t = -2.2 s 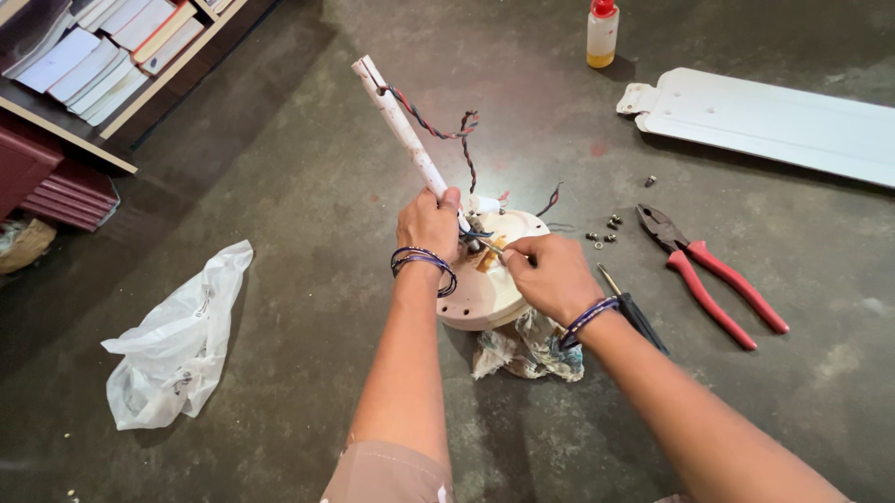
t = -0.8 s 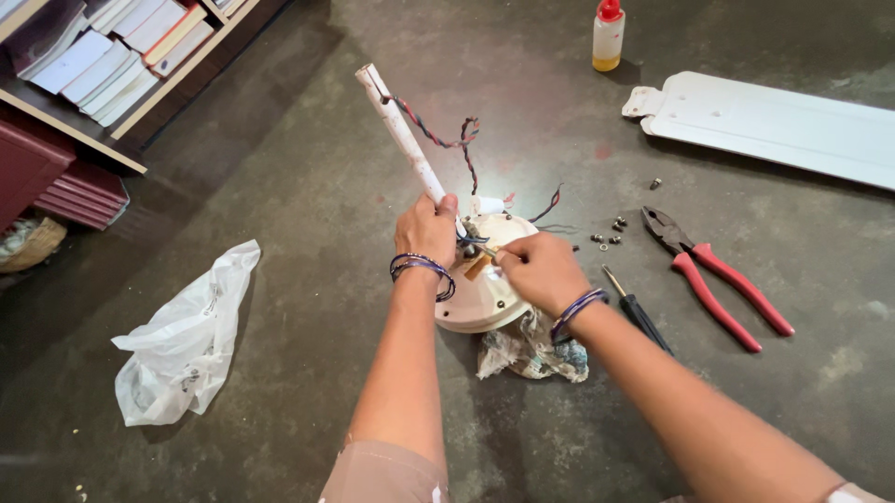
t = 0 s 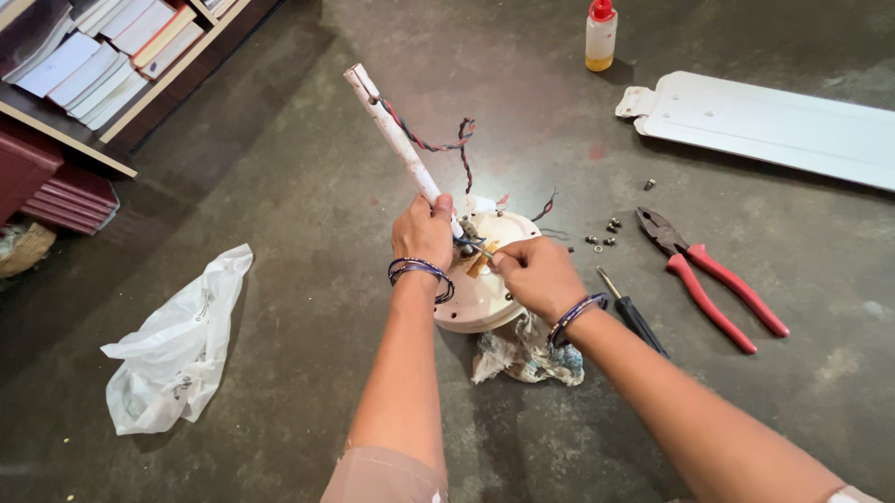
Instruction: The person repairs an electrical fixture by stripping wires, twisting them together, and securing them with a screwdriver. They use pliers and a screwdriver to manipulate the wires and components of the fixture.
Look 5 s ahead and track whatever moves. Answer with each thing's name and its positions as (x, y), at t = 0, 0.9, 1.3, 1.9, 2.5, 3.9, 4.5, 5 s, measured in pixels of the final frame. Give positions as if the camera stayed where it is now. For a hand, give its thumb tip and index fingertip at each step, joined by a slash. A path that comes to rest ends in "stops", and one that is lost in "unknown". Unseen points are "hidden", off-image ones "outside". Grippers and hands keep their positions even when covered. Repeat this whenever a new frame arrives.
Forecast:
right hand: (498, 260)/(497, 265) (498, 272)/(497, 266) (492, 264)/(489, 252) (500, 268)/(494, 245) (502, 264)/(501, 264) (507, 268)/(503, 262) (501, 263)/(517, 275) (490, 260)/(498, 260)

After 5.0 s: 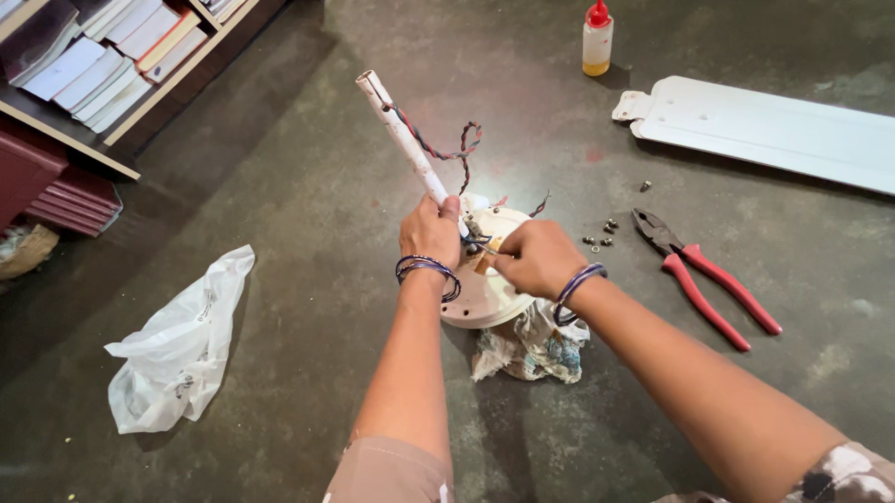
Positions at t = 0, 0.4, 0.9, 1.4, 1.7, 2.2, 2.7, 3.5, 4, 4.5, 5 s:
right hand: (493, 260)/(500, 260) (510, 257)/(507, 255) (500, 251)/(517, 263) (503, 261)/(510, 253) (502, 249)/(520, 261) (502, 260)/(512, 255) (502, 257)/(521, 251) (501, 273)/(499, 255) (504, 254)/(502, 274) (497, 263)/(510, 250) (512, 257)/(509, 253)

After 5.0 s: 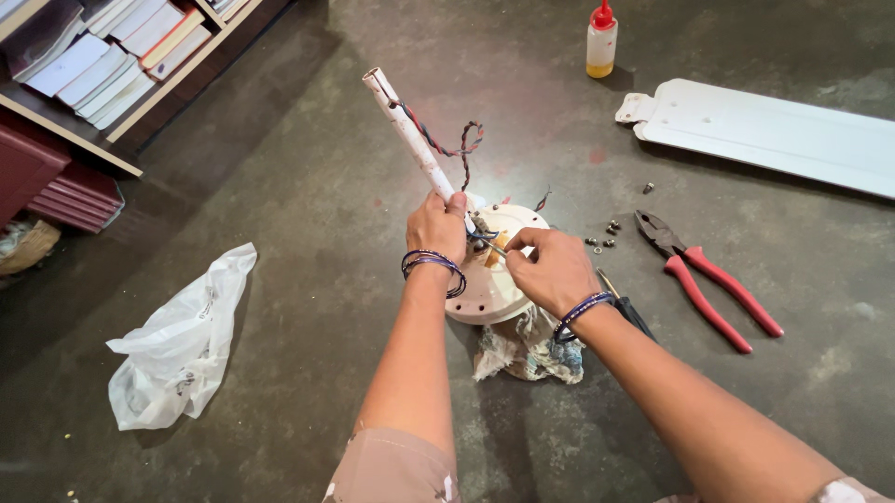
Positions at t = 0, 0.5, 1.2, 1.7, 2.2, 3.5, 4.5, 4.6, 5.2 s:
right hand: (514, 256)/(511, 251) (513, 255)/(506, 254) (501, 264)/(506, 258) (507, 256)/(499, 273) (501, 262)/(500, 251) (509, 253)/(509, 245) (513, 268)/(516, 257) stops

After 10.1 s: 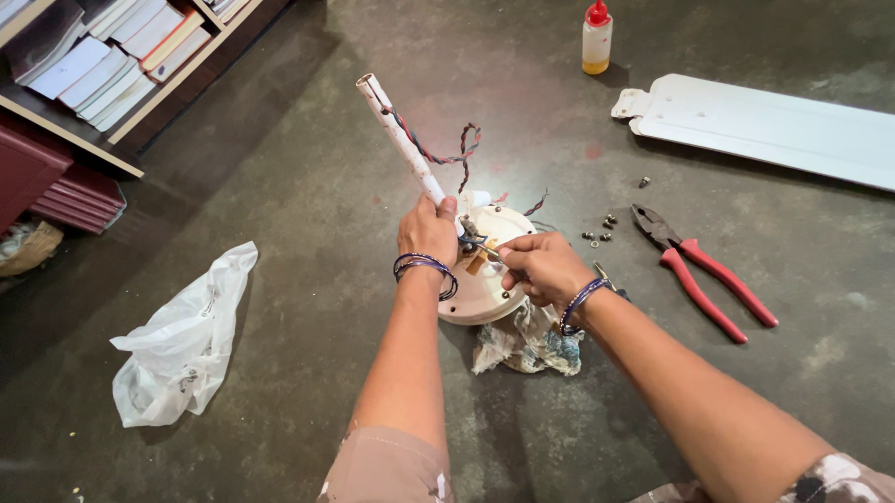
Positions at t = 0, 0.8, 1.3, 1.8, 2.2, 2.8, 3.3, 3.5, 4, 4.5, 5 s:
green-handled screwdriver: (502, 256) (498, 254) (490, 247) (502, 253) (490, 246) (490, 242) (500, 250) (496, 246) (498, 250) (499, 284) (540, 353)
right hand: (502, 256)/(494, 258) (496, 254)/(494, 263) (504, 265)/(490, 245) (497, 261)/(515, 254) (498, 253)/(511, 261) (507, 261)/(497, 241) (500, 257)/(512, 248) (509, 259)/(504, 245) (508, 255)/(508, 246) (503, 291)/(506, 267) (489, 243)/(491, 247)

